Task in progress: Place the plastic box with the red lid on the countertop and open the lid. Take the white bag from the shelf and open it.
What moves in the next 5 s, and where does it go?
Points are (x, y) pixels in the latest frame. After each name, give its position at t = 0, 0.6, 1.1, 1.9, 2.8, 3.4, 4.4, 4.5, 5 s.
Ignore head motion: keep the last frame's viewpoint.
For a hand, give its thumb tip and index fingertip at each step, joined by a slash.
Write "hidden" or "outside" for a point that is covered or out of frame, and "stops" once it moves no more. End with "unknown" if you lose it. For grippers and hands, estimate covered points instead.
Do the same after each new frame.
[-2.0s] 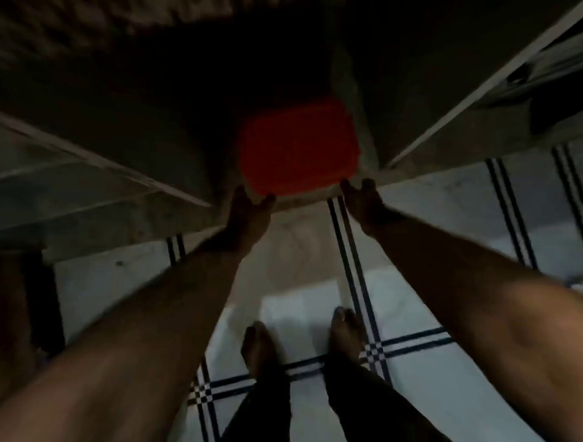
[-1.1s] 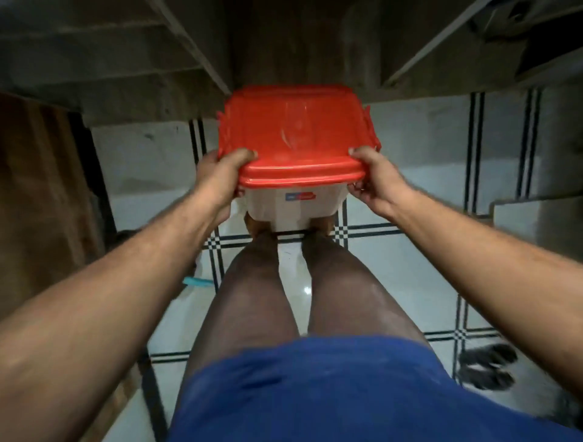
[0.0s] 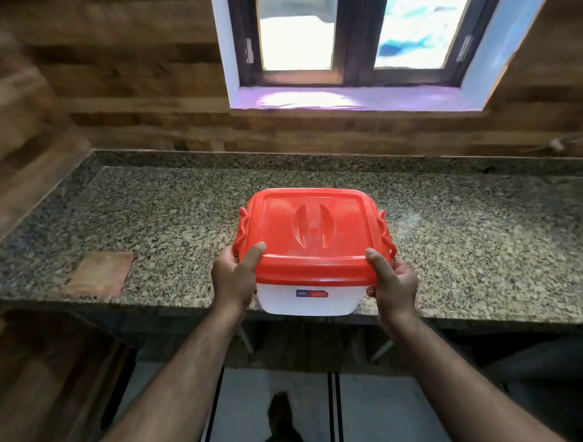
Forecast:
translucent plastic box: (312, 269) (308, 216) (312, 207) stops
red plastic lid: (313, 234) (310, 191) (311, 193) (313, 192) (371, 98) (395, 185) (405, 206) stops
left hand: (262, 243)/(255, 242) (258, 184)/(250, 196) (243, 183)/(250, 201) (258, 183)/(251, 185) (261, 165)/(251, 163) (337, 230)/(325, 231) (341, 236)/(323, 235) (339, 229)/(324, 217) (46, 38)/(29, 40)
right hand: (369, 249)/(370, 257) (378, 184)/(374, 209) (377, 188)/(375, 215) (343, 191)/(362, 197) (390, 110)/(428, 89) (393, 208)/(393, 191) (373, 153)/(365, 168) (336, 144)/(335, 157) (130, 56)/(135, 50)

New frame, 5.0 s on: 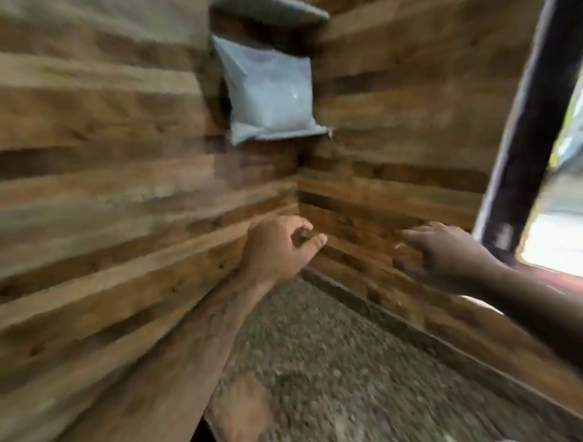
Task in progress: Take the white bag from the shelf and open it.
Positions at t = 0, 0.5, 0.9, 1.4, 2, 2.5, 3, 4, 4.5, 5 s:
white mesh zip bag: (269, 93) (269, 93) (270, 107) (278, 93) (330, 267) (370, 424) outside outside outside (378, 440)
left hand: (325, 236)/(311, 229) (218, 79)/(201, 61) (230, 47)/(219, 61) (246, 0)/(238, 22) (308, 198)/(290, 220) (347, 397)/(333, 427) outside outside outside outside
right hand: (386, 260)/(390, 248) (275, 70)/(274, 58) (269, 60)/(269, 61) (291, 27)/(285, 32) (355, 202)/(347, 215) (380, 353)/(375, 357) (389, 404)/(384, 417) outside (358, 404)/(386, 412) (411, 309)/(427, 327)

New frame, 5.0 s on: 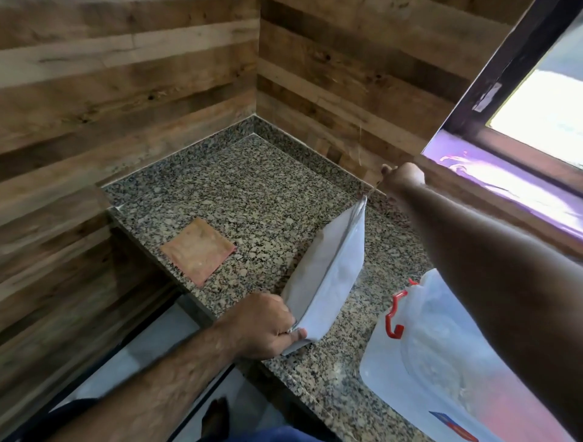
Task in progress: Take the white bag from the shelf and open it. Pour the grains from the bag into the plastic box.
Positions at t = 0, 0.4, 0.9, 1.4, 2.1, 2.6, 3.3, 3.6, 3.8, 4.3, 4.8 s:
white mesh zip bag: (328, 273) (326, 272) (320, 279) (320, 274) (317, 250) (364, 158) (410, 136) (477, 140) (501, 164) (532, 226) (548, 250)
left hand: (304, 327)/(274, 329) (306, 313)/(271, 317) (315, 273)/(298, 275) (313, 273)/(302, 287) (295, 211)/(287, 238) (287, 66)/(303, 112) (303, 68)/(297, 82) outside/(350, 12) outside/(398, 22) (482, 40)/(450, 71) (554, 84)/(529, 92)
right hand: (382, 168)/(391, 185) (366, 183)/(398, 202) (340, 220)/(358, 254) (338, 229)/(347, 248) (349, 196)/(361, 221) (404, 64)/(421, 90) (520, 50)/(552, 76) outside outside outside outside

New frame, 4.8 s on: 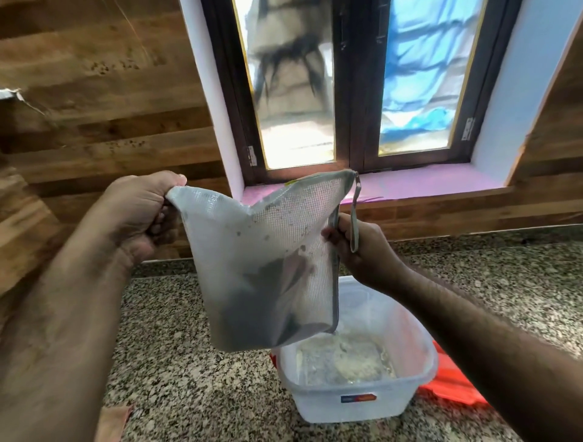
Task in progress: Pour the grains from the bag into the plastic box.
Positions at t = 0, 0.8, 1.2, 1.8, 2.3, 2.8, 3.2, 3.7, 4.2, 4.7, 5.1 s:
white mesh zip bag: (264, 255) (297, 267) (301, 274) (312, 279) (315, 291) (319, 295) (319, 307) (323, 309) (329, 305) (326, 301) (322, 300)
left hand: (186, 179)/(160, 199) (243, 179)/(234, 197) (273, 179)/(269, 197) (300, 182)/(293, 195) (346, 193)/(335, 202) (307, 232)/(289, 239) (240, 272)/(231, 301) (246, 259)/(230, 295) (269, 234)/(244, 267) (285, 225)/(256, 253) (211, 229)/(245, 222)
right hand: (325, 225)/(330, 239) (354, 254)/(350, 263) (368, 275)/(362, 283) (421, 311)/(406, 260) (371, 258)/(374, 251) (376, 271)/(372, 265) (385, 292)/(367, 287) (401, 296)/(389, 285) (388, 311)/(406, 261) (324, 275)/(337, 241) (329, 250)/(328, 254)

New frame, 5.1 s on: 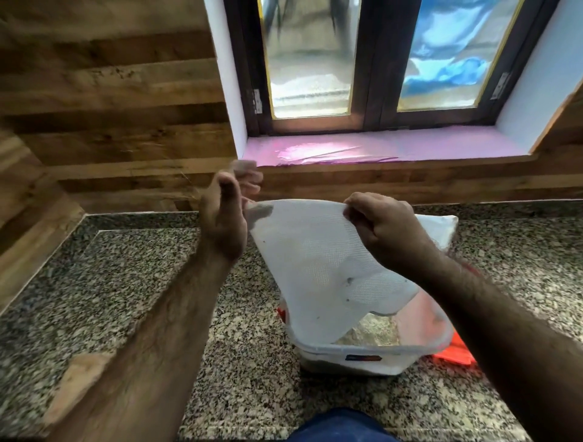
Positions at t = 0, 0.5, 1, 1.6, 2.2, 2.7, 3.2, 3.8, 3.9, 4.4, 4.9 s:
white mesh zip bag: (339, 262) (341, 259) (342, 262) (359, 271) (357, 273) (356, 272) (356, 269) (348, 269) (350, 266) (337, 267) (334, 268)
left hand: (227, 176)/(259, 172) (250, 207)/(261, 179) (328, 229)/(280, 170) (330, 204)/(286, 215) (406, 232)/(354, 223) (420, 220)/(380, 224) (413, 214)/(372, 218) (408, 232)/(374, 215) (387, 242)/(360, 210) (355, 229)/(328, 209) (354, 224)/(329, 209)
right hand: (351, 210)/(348, 215) (360, 211)/(357, 215) (356, 213)/(353, 219) (492, 210)/(464, 220) (451, 228)/(433, 236) (446, 217)/(435, 218) (477, 209)/(448, 212) (432, 205)/(429, 213) (442, 201)/(436, 214) (412, 213)/(407, 185) (396, 219)/(394, 198)

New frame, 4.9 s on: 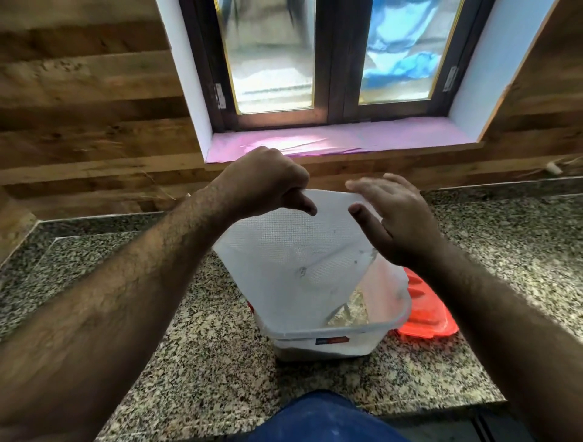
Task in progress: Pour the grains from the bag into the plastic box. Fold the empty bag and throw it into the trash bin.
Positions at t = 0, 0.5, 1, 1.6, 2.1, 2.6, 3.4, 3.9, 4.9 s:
white mesh zip bag: (296, 253) (317, 240) (315, 233) (288, 193) (236, 240) (159, 284) (184, 329) (192, 333) (214, 337)
left hand: (313, 210)/(287, 196) (298, 205)/(251, 173) (297, 201)/(256, 193) (189, 204)/(186, 224) (151, 274)/(185, 266) (110, 312)/(123, 310) (168, 351)/(165, 315) (177, 355)/(174, 322) (368, 336)/(332, 313)
right hand: (351, 202)/(351, 183) (384, 173)/(390, 184) (366, 171)/(384, 175) (404, 161)/(367, 167) (285, 227)/(279, 208) (177, 267)/(181, 246) (168, 351)/(185, 314) (185, 376)/(196, 326) (402, 321)/(403, 310)

